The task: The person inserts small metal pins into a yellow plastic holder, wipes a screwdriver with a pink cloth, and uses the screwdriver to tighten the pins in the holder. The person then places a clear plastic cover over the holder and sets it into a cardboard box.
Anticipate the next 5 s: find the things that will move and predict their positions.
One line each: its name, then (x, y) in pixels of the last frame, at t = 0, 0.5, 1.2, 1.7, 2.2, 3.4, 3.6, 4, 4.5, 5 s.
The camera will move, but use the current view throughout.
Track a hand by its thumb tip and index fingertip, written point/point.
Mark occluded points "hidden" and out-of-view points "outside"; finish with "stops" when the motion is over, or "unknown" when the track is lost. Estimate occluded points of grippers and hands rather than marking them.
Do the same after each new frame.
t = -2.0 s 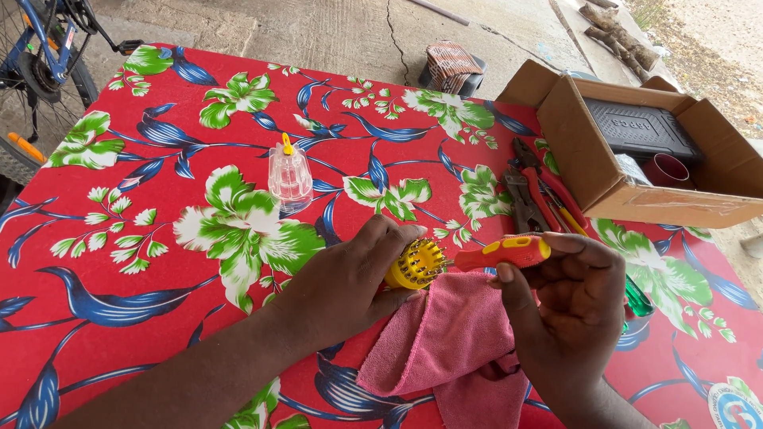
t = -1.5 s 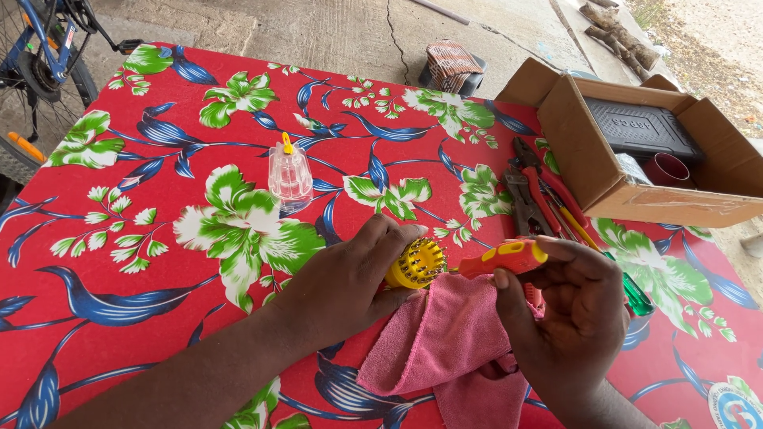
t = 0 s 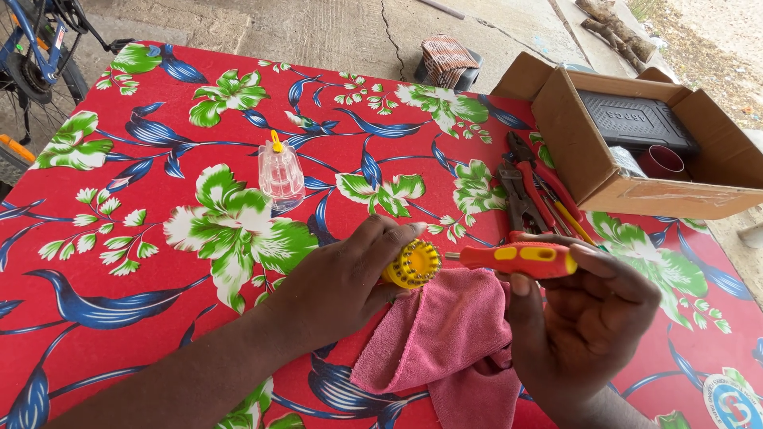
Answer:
red and yellow screwdriver: (515, 259) (465, 271) (403, 224) (380, 183) (380, 183) (428, 232) (427, 235) (424, 238) (420, 235) (417, 235)
yellow plastic bit holder: (411, 265) (407, 270) (385, 247) (371, 214) (371, 214) (399, 247) (400, 250) (392, 248) stops
clear plastic cover with yellow loop: (280, 172) (280, 172) (280, 172) (280, 172) (434, 280) (474, 221) (460, 220) (438, 231) (429, 231) (424, 231)
left hand: (407, 295)/(412, 226) (403, 298)/(408, 235) (394, 270)/(380, 211) (315, 192)/(260, 145) (431, 325)/(420, 232) (401, 273)/(396, 213) (404, 275)/(400, 218) (404, 276)/(396, 204) stops
right hand: (515, 280)/(580, 252) (462, 289)/(507, 259) (451, 286)/(452, 258) (428, 310)/(427, 282) (425, 327)/(463, 242) (440, 256)/(539, 183) (431, 260)/(525, 180) (417, 272)/(494, 187) (410, 274)/(478, 186) (405, 276)/(468, 186)

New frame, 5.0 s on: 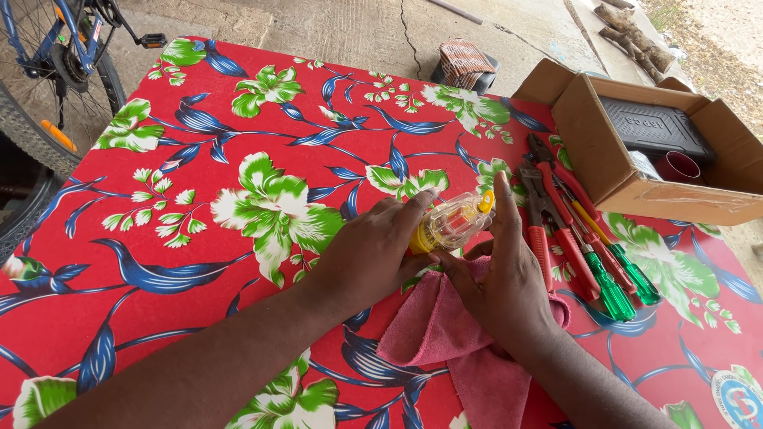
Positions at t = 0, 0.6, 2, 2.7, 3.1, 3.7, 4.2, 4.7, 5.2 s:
red and yellow screwdriver: (452, 222) (448, 217) (451, 208) (454, 193) (452, 193) (455, 194) (456, 193) (459, 203) (443, 207)
yellow plastic bit holder: (424, 237) (429, 241) (436, 240) (434, 249) (433, 249) (434, 249) (436, 250) (437, 240) (428, 234)
clear plastic cover with yellow loop: (458, 219) (449, 213) (452, 205) (450, 199) (449, 198) (451, 199) (454, 199) (458, 204) (443, 205)
left hand: (434, 262)/(431, 189) (426, 263)/(420, 191) (434, 240)/(432, 200) (437, 239)/(433, 224) (436, 238)/(433, 223) (442, 243)/(436, 221) (440, 244)/(434, 224) (440, 235)/(435, 200) (439, 250)/(419, 201)
right hand: (437, 262)/(504, 176) (433, 267)/(472, 190) (457, 242)/(449, 212) (455, 243)/(446, 223) (454, 242)/(444, 223) (456, 241)/(443, 219) (457, 238)/(442, 221) (458, 238)/(448, 210) (444, 254)/(452, 209)

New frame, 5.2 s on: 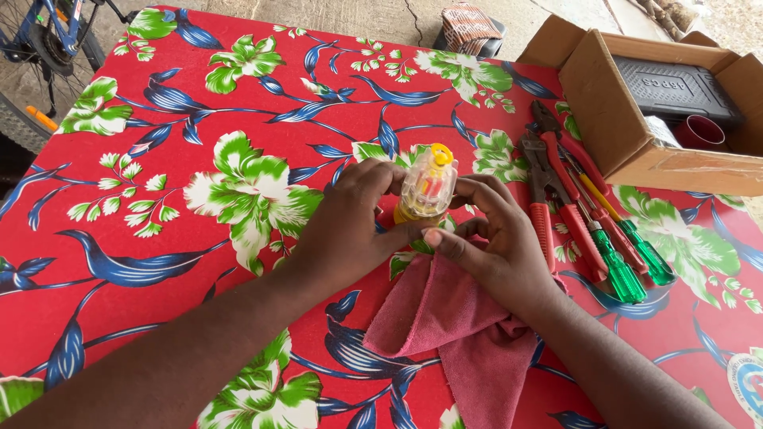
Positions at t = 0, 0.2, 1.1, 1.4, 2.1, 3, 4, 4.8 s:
red and yellow screwdriver: (429, 186) (430, 193) (449, 161) (450, 164) (462, 179) (487, 178) outside (754, 141)
yellow plastic bit holder: (414, 216) (408, 222) (431, 223) (433, 226) (445, 231) (485, 220) outside (754, 140)
clear plastic cover with yellow loop: (429, 184) (428, 191) (443, 166) (445, 168) (470, 180) (520, 179) outside outside
left hand: (426, 232)/(404, 180) (429, 245)/(398, 190) (420, 219)/(415, 192) (422, 225)/(419, 190) (420, 234)/(420, 191) (410, 233)/(435, 193) (409, 258)/(439, 210) (414, 265)/(440, 213)
right hand: (432, 236)/(442, 187) (433, 230)/(438, 189) (459, 208)/(438, 181) (459, 212)/(434, 180) (446, 233)/(444, 186) (450, 231)/(483, 179) (720, 121)/(762, 84) outside/(741, 126)

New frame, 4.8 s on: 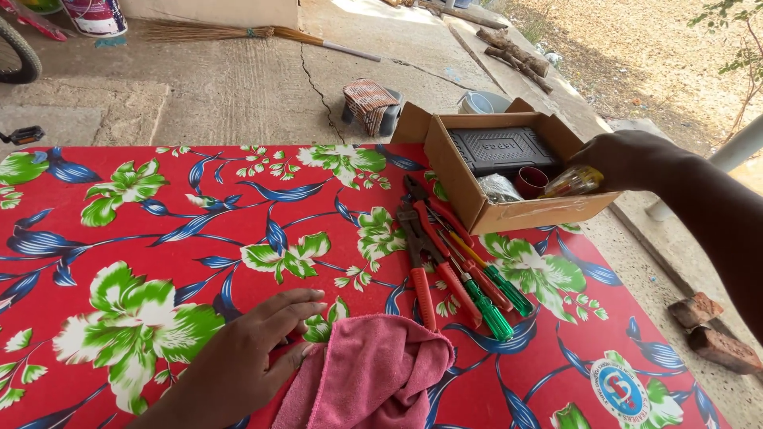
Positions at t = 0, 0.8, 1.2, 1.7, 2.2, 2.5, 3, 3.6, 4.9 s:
clear plastic cover with yellow loop: (578, 180) (582, 189) (564, 199) stops
pink cloth: (370, 372) (370, 372) (370, 372) (370, 372) (370, 372) (367, 405) (403, 348) (349, 307) (381, 285)
wire cutters with orange-red handles: (426, 255) (426, 255) (426, 255) (417, 253) (286, 274) (279, 264) (311, 317) hidden (315, 305)
left hand: (306, 355)/(323, 300) (311, 352)/(323, 306) (306, 350)/(318, 307) (316, 399)/(338, 358) (282, 317)/(267, 281) (284, 314)/(248, 261) (288, 341)/(274, 284) (264, 410)/(257, 264) (302, 358)/(267, 296)
right hand: (594, 194)/(566, 169) (581, 188)/(558, 192) (564, 179)/(573, 174) (404, 297)/(419, 280) (306, 312)/(313, 299) (333, 382)/(332, 344) (397, 308)/(384, 294) (260, 388)/(237, 336) (360, 279)/(353, 251)

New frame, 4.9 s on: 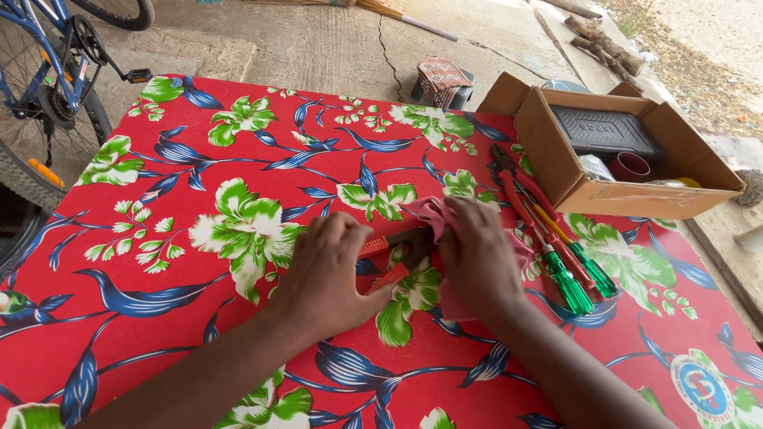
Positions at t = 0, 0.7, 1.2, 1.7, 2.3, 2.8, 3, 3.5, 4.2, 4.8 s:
pink cloth: (459, 244) (481, 270) (488, 239) (445, 254) (462, 305) stops
wire cutters with orange-red handles: (399, 250) (394, 254) (399, 253) (383, 271) (393, 248) stops
left hand: (389, 293)/(362, 231) (394, 291)/(374, 236) (391, 294)/(372, 235) (392, 291)/(370, 235) (367, 284)/(347, 229) (349, 269)/(342, 252) (348, 267)/(342, 256) (360, 278)/(345, 248) (362, 261)/(353, 246) (361, 269)/(352, 233)
right hand: (449, 230)/(446, 202) (425, 267)/(411, 240) (451, 234)/(437, 206) (407, 286)/(381, 247) (391, 321)/(390, 306) (391, 322)/(390, 313) (392, 322)/(391, 313) (396, 316)/(393, 298) stops

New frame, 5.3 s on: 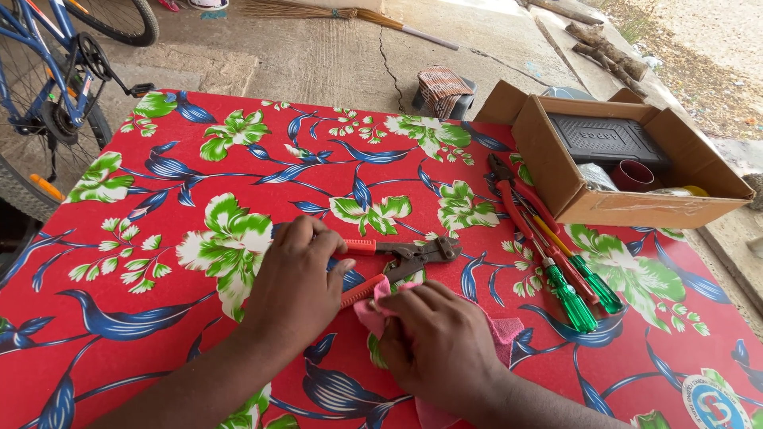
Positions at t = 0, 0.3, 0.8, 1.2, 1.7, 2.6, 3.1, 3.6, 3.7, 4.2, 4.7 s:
pink cloth: (470, 319) (454, 255) (456, 253) (459, 260) (432, 277) (411, 280) (418, 274) (399, 277) (398, 279) (395, 276) (433, 277)
wire cutters with orange-red handles: (384, 261) (382, 258) (385, 264) (386, 268) (457, 258) (461, 261) stops
left hand: (356, 272)/(338, 250) (375, 303)/(344, 225) (372, 310)/(347, 236) (389, 315)/(355, 236) (368, 307)/(366, 241) (369, 336)/(362, 229) (352, 344)/(359, 256) (335, 335)/(302, 270) (358, 344)/(327, 279) (430, 332)/(412, 285) (377, 267)/(360, 241)
right hand: (393, 324)/(387, 306) (452, 238)/(448, 217) (445, 246)/(441, 221) (426, 258)/(413, 227) (380, 326)/(356, 312) (378, 322)/(354, 298) (373, 328)/(355, 299) (371, 333)/(353, 295) (371, 333)/(352, 296) (374, 331)/(352, 288) (368, 334)/(356, 281)

